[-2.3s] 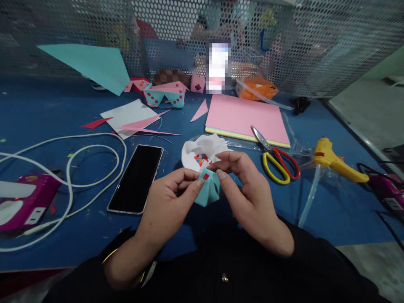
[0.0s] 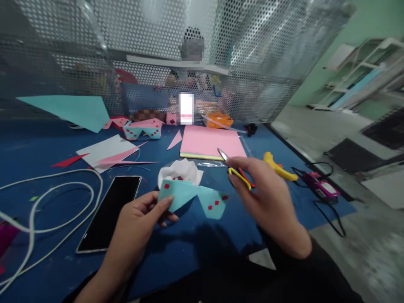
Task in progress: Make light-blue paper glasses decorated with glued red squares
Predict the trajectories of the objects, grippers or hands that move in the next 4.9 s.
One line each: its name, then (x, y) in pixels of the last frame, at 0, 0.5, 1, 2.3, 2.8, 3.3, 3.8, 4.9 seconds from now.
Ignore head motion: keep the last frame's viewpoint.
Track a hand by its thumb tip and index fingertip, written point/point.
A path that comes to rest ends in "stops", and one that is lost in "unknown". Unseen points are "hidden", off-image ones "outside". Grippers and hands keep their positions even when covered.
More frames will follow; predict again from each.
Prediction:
light-blue paper glasses cutout: (193, 194) (190, 187) (188, 183) (185, 183) stops
yellow hot glue gun: (276, 166) (270, 164) (302, 150) (212, 215) stops
left hand: (176, 196)/(175, 204) (170, 192)/(170, 199) (171, 191)/(172, 198) (172, 195)/(177, 191) stops
right hand: (235, 174)/(230, 162) (282, 175)/(273, 169) (289, 154)/(287, 160) (195, 219)/(196, 217) (195, 219)/(198, 218) (194, 217)/(200, 220) stops

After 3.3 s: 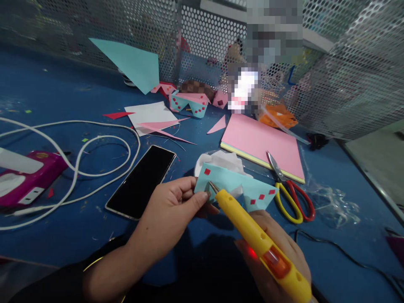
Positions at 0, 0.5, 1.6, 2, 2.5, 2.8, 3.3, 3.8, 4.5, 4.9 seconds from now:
light-blue paper glasses cutout: (235, 183) (235, 183) (235, 183) (234, 182) (233, 180) (234, 180) (232, 179) (230, 174) (213, 150) (194, 136)
yellow hot glue gun: (262, 242) (262, 242) (261, 243) (263, 243) (260, 245) (268, 240) (340, 224) (362, 198) (345, 201) (345, 201)
small red paper square: (207, 172) (207, 172) (207, 171) (207, 171) (206, 170) (206, 170) (204, 168) (202, 162) (174, 148) (153, 142)
left hand: (215, 192)/(220, 188) (215, 191)/(221, 186) (214, 191)/(222, 185) (213, 191)/(220, 186) (213, 190)/(220, 187) (213, 190)/(218, 189) (213, 186)/(212, 186) (215, 182)/(211, 184) (192, 168)/(189, 167) (178, 160)/(172, 159)
right hand: (236, 234)/(241, 238) (237, 235)/(242, 241) (236, 235)/(242, 241) (237, 235)/(242, 237) (236, 238)/(240, 241) (243, 232)/(245, 233) (300, 225)/(287, 213) (351, 204)/(349, 199) (395, 222)/(364, 194) (219, 172)/(213, 175)

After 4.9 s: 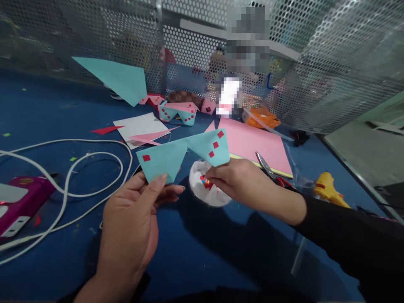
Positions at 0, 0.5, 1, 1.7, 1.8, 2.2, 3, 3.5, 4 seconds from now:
light-blue paper glasses cutout: (185, 147) (180, 145) (183, 146) (181, 146) (179, 146) (179, 145) (187, 152) (225, 199) (227, 197)
small red paper square: (146, 157) (141, 158) (145, 158) (143, 158) (142, 158) (142, 157) (150, 159) (210, 188) (222, 183)
small red paper square: hidden hidden hidden hidden hidden (229, 176) (243, 186) (235, 206) (234, 196)
left hand: (172, 172)/(166, 172) (168, 172)/(163, 174) (168, 173)/(164, 171) (168, 171)/(163, 172) (168, 172)/(163, 171) (169, 172)/(165, 170) (176, 175)/(173, 172) (220, 209)/(221, 207) (216, 209)/(206, 205)
right hand: (213, 178)/(208, 181) (206, 176)/(206, 182) (208, 177)/(204, 180) (211, 176)/(208, 181) (213, 175)/(212, 179) (226, 178)/(227, 179) (240, 187)/(244, 198) (239, 202)/(238, 212) (239, 194)/(240, 203)

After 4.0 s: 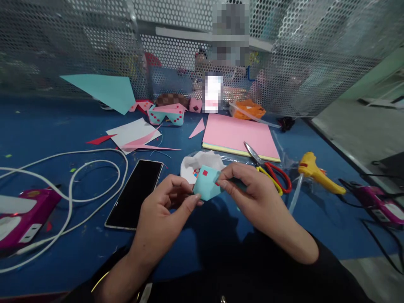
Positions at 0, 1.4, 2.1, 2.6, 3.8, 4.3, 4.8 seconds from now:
light-blue paper glasses cutout: (210, 183) (207, 180) (209, 179) (208, 181) (203, 193) stops
small red paper square: (205, 173) (197, 171) (201, 174) (201, 174) (201, 182) stops
small red paper square: (217, 182) (201, 193) (206, 196) (213, 186) (203, 194) stops
left hand: (201, 195)/(193, 193) (204, 196)/(206, 200) (205, 198)/(208, 203) (208, 198)/(211, 203) (205, 194)/(208, 190) (205, 195)/(208, 196) (206, 194)/(206, 195)
right hand: (221, 179)/(222, 187) (212, 188)/(207, 189) (208, 192)/(209, 193) (217, 184)/(217, 189) (208, 191)/(209, 195) (209, 191)/(209, 193) (212, 185)/(210, 178)

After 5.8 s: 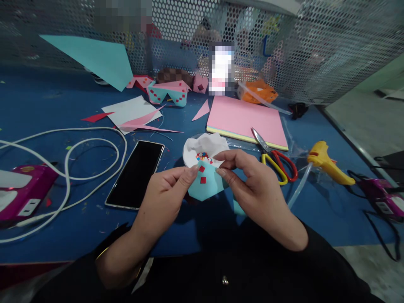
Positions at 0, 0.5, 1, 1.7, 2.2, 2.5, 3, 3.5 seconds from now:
light-blue paper glasses cutout: (213, 182) (213, 181) (215, 175) (215, 150) stops
yellow hot glue gun: (326, 162) (326, 162) (326, 162) (326, 158) (319, 156) (318, 158) (368, 142) (320, 148)
small red paper square: (202, 169) (201, 169) (206, 161) (180, 143) stops
small red paper square: (203, 180) (204, 180) (207, 172) (186, 152) stops
left hand: (203, 166)/(206, 186) (211, 178)/(207, 188) (218, 182)/(212, 185) (201, 163)/(198, 165) (201, 162)/(197, 164) (198, 163)/(196, 164) stops
right hand: (222, 168)/(215, 162) (220, 169)/(214, 161) (227, 162)/(220, 156) (323, 161)/(327, 164) (324, 165)/(321, 168) (322, 165)/(322, 161) (333, 153)/(327, 149) (298, 156)/(296, 149)

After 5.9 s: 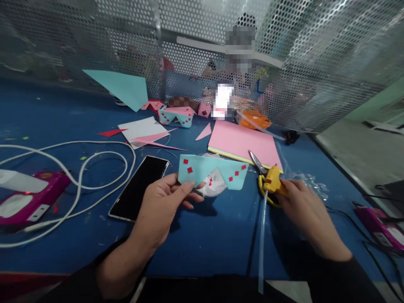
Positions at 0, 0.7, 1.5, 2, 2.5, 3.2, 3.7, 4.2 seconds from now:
light-blue paper glasses cutout: (213, 167) (206, 183) (208, 178) (209, 177) (210, 177) (221, 184) (221, 176) (220, 175)
yellow hot glue gun: (274, 183) (277, 189) (277, 189) (277, 189) (277, 189) (277, 189) (273, 181) (325, 173)
small red paper square: (186, 161) (206, 174) (202, 173) (204, 173) (205, 174) (204, 171) (194, 164) (193, 164)
small red paper square: (190, 170) (205, 184) (203, 182) (205, 183) (206, 183) (204, 181) (197, 173) (196, 173)
left hand: (198, 181)/(198, 180) (205, 193)/(213, 196) (202, 194)/(206, 208) (203, 194)/(209, 203) (203, 193)/(212, 198) (206, 189)/(209, 195) (204, 182)/(203, 186) (204, 182)/(203, 186)
right hand: (278, 190)/(277, 181) (212, 180)/(210, 182) (208, 187)/(206, 185) (210, 187)/(207, 188) (211, 185)/(210, 196) (248, 169)/(243, 156) (285, 194)/(279, 189) (304, 179)/(295, 173)

